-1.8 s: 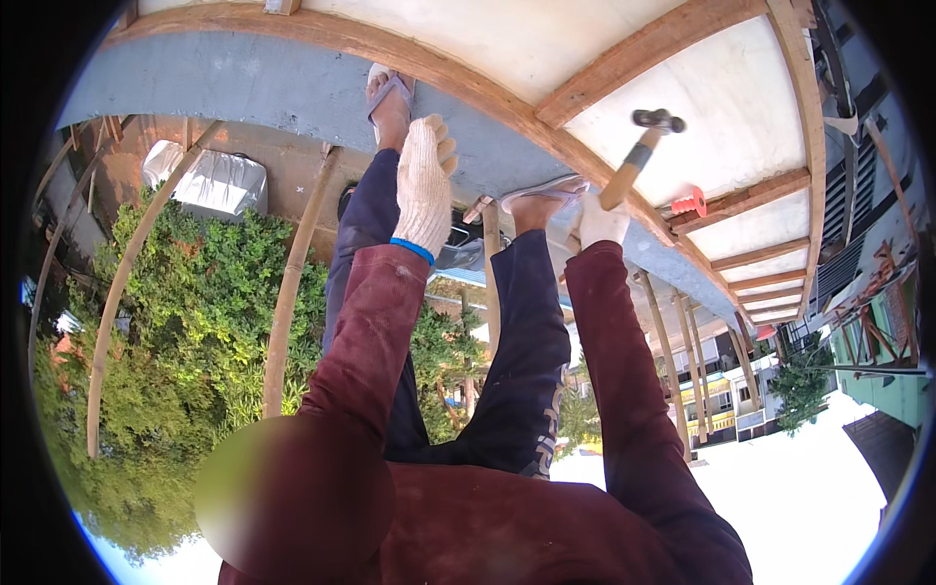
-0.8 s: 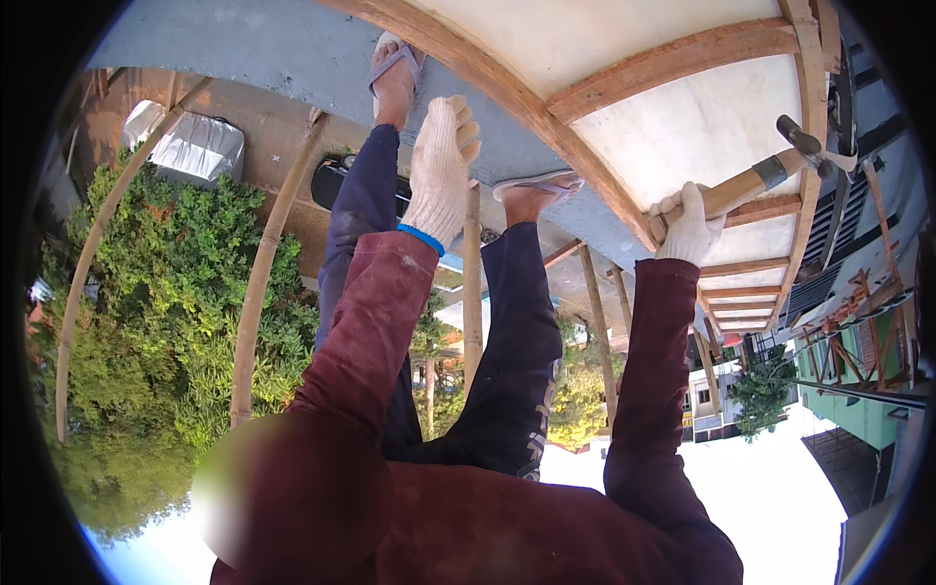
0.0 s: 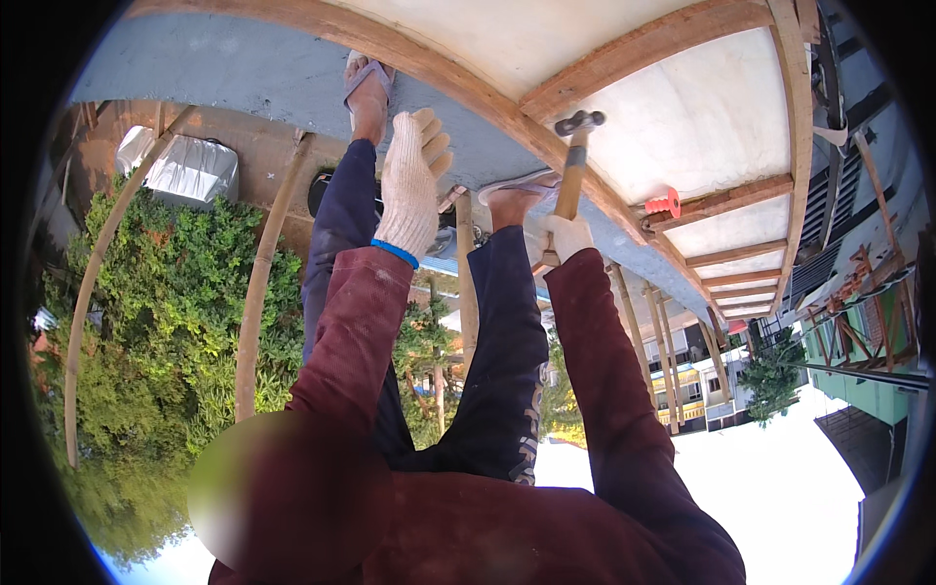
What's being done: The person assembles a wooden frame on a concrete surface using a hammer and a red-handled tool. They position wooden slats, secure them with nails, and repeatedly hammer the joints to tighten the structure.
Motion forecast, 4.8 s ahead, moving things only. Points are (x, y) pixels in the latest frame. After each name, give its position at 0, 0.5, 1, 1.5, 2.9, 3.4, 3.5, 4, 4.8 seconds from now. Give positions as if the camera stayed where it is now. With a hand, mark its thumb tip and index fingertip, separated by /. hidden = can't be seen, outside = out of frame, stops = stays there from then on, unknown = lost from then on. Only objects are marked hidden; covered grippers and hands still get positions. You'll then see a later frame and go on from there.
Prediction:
ball-peen hammer with wooden handle: (572, 178) (674, 175) (698, 173) (605, 212) (526, 258) (524, 303) (495, 319) (120, 450) outside
red-handled chisel: (658, 206) (658, 206) (658, 206) (658, 206) (584, 303) (507, 342) (485, 317) (288, 321) (133, 215)
left hand: (401, 116)/(427, 121) (400, 119)/(426, 122) (403, 122)/(432, 126) (453, 135)/(453, 139) (553, 315)/(534, 286) (521, 441)/(508, 380) (499, 476)/(479, 420) (394, 554)/(372, 525) (131, 243)/(120, 223)
right hand: (552, 210)/(556, 211) (603, 189)/(610, 194) (627, 183)/(630, 188) (561, 261)/(569, 259) (620, 292)/(630, 267) (511, 502)/(610, 461) (579, 490)/(659, 391) (447, 548)/(388, 421) unknown

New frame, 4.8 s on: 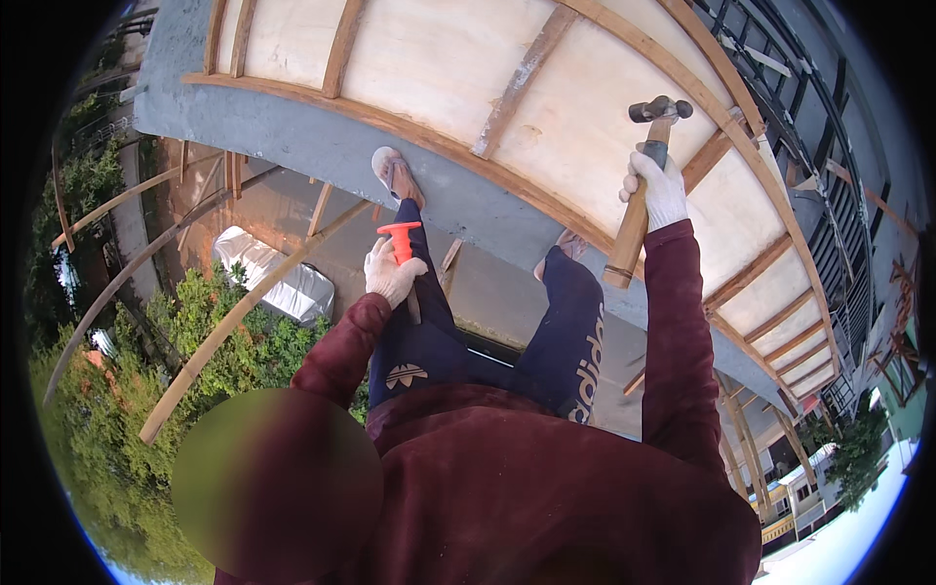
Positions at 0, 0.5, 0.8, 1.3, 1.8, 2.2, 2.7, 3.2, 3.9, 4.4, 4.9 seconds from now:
ball-peen hammer with wooden handle: (643, 183) (514, 184) (596, 115) (563, 136) (425, 139) (440, 3) (387, 53) (378, 81) (417, 82) (449, 125) (281, 82)
red-handled chisel: (402, 256) (364, 252) (372, 259) (371, 259) (349, 247) (331, 237) (325, 229) (328, 227) (310, 195) (208, 273) (188, 270)
left hand: (420, 266)/(403, 254) (377, 269)/(369, 264) (385, 278)/(377, 274) (386, 277)/(377, 274) (371, 268)/(366, 260) (359, 256)/(356, 261) (356, 248)/(354, 247) (359, 246)/(359, 245) (337, 204)/(347, 208) (229, 275)/(223, 273) (202, 292)/(204, 288)
right hand: (635, 153)/(636, 147) (500, 199)/(502, 204) (551, 141)/(556, 143) (534, 162)/(542, 164) (416, 159)/(418, 164) (404, 35)/(412, 32) (373, 85)/(377, 85) (375, 108)/(377, 109) (425, 115)/(430, 116) (454, 174)/(460, 175) (284, 119)/(288, 120)

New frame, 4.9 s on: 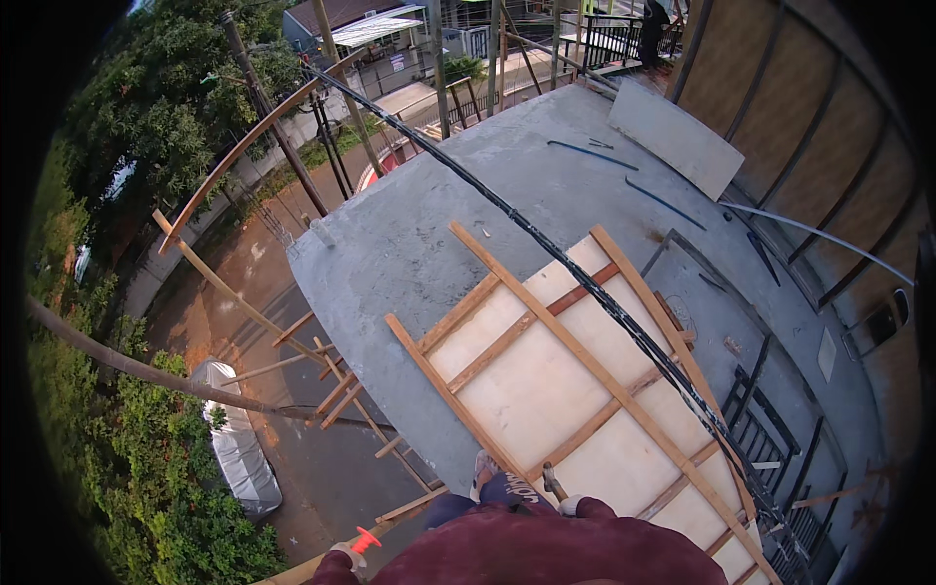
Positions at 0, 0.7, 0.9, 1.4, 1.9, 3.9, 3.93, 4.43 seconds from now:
ball-peen hammer with wooden handle: (556, 486) (497, 396) (477, 423) (444, 389) (414, 355) (390, 337) (399, 332) (408, 359)
red-handled chisel: (361, 544) (317, 392) (318, 336) (325, 303) (329, 278) (371, 258) (370, 260) (370, 287)
left hand: (367, 567)/(359, 560) (323, 406)/(317, 406) (316, 350)/(314, 345) (318, 317)/(319, 312) (323, 289)/(322, 287) (371, 264)/(368, 267) (372, 267)/(369, 269) (372, 293)/(370, 296)
right hand: (552, 513)/(557, 517) (479, 419)/(482, 429) (455, 431)/(455, 440) (431, 400)/(431, 408) (401, 377)/(402, 384) (364, 334)/(370, 348) (375, 332)/(382, 345) (392, 362)/(392, 368)

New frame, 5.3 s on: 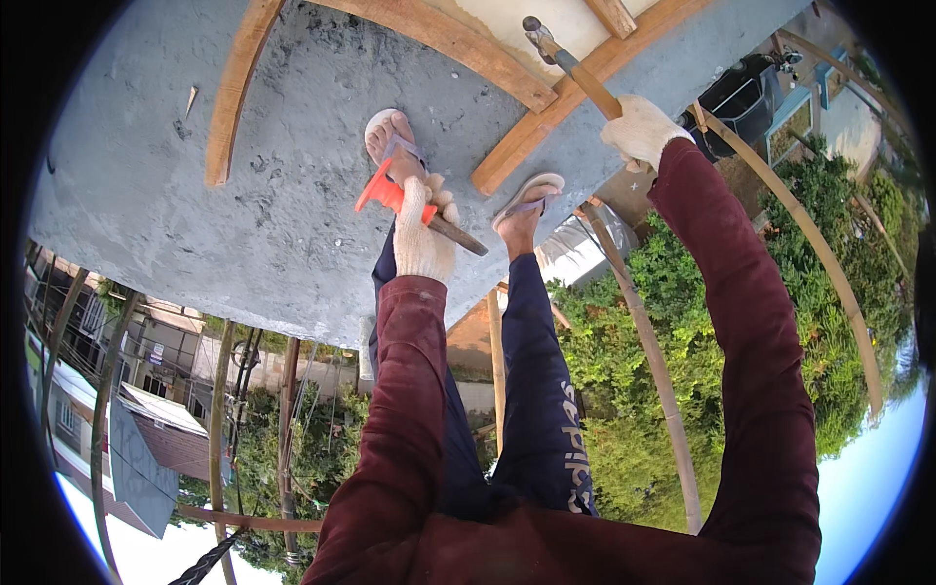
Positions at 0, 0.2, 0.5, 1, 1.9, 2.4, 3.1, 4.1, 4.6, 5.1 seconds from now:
ball-peen hammer with wooden handle: (582, 78) outside (571, 34) (576, 34) (584, 34) (569, 30) (549, 25) (527, 36) stops
red-handled chisel: (409, 205) (400, 196) (260, 91) (274, 70) (273, 61) (271, 63) (280, 63) (284, 77) stops
long wooden beam: (563, 99) (563, 99) (563, 99) (563, 99) (563, 99) (563, 99) (563, 99) (781, 79) (849, 151) hidden
left hand: (413, 186)/(423, 192) (405, 165)/(409, 168) (268, 86)/(255, 67) (281, 71)/(246, 44) (266, 66)/(236, 37) (263, 70)/(230, 39) (265, 73)/(233, 41) (267, 90)/(227, 48) (516, 263)/(500, 231) (710, 388)/(702, 343)
right hand: (611, 129)/(610, 128) (586, 16)/outside (595, 81)/(603, 61) outside (623, 81)/(627, 65) (558, 24)/outside (569, 79)/(592, 77) (592, 241)/(603, 233) (631, 311)/(639, 286) (714, 390)/(719, 364)

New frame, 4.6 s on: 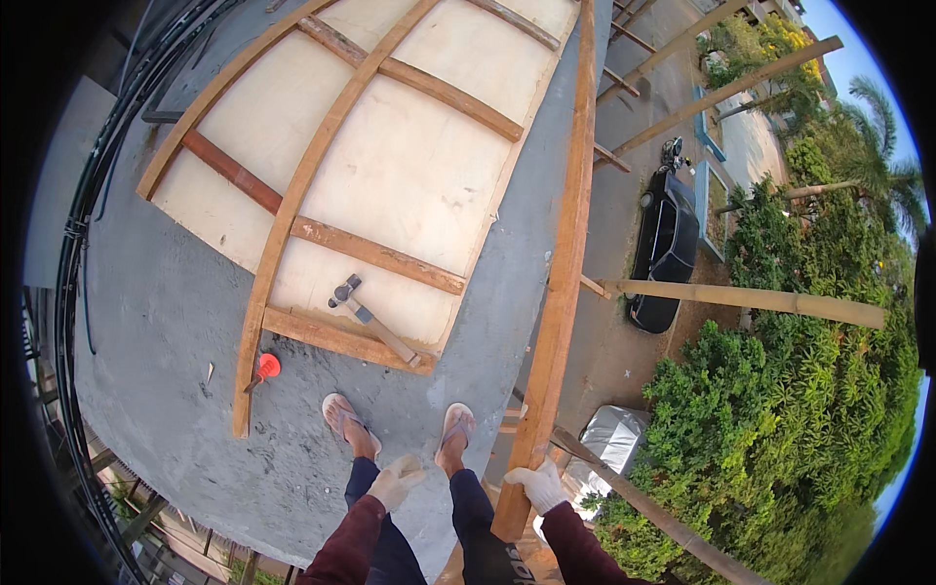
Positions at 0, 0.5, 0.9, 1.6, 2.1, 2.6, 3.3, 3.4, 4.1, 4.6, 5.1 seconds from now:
long wooden beam: (569, 241) (724, 186) hidden hidden hidden hidden hidden hidden hidden hidden hidden
left hand: (422, 472)/(414, 457) (541, 493)/(542, 468) outside/(658, 532) unknown
right hand: (508, 475)/(516, 456) (603, 495)/(606, 473) (751, 507)/(728, 466) (882, 452)/(883, 411) unknown

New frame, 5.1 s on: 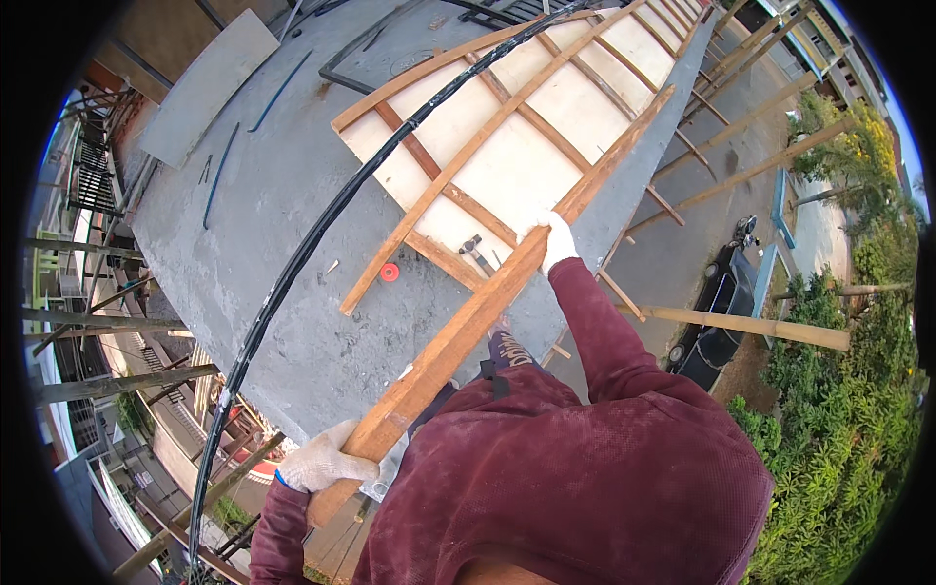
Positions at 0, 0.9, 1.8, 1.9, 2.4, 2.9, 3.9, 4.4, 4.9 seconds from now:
long wooden beam: (529, 256) (454, 325) (436, 333) (430, 335) (431, 231) (384, 128) (300, 61) stops
short wooden slat: (626, 63) (626, 63) (310, 65) (337, 46) (326, 5) hidden hidden hidden hidden
left hand: (375, 476)/(367, 447) (304, 538)/(287, 511) (327, 541)/(306, 534) (329, 535)/(313, 528) (386, 505)/(370, 502) (326, 315)/(297, 306) (341, 366)/(338, 350) unknown
right hand: (535, 218)/(529, 218) (502, 261)/(498, 269) (452, 311)/(450, 310) (444, 308)/(442, 310) (426, 277)/(427, 274) (424, 113)/(440, 106) (458, 359)/(461, 344) (511, 393)/(512, 392) (529, 351)/(531, 348)

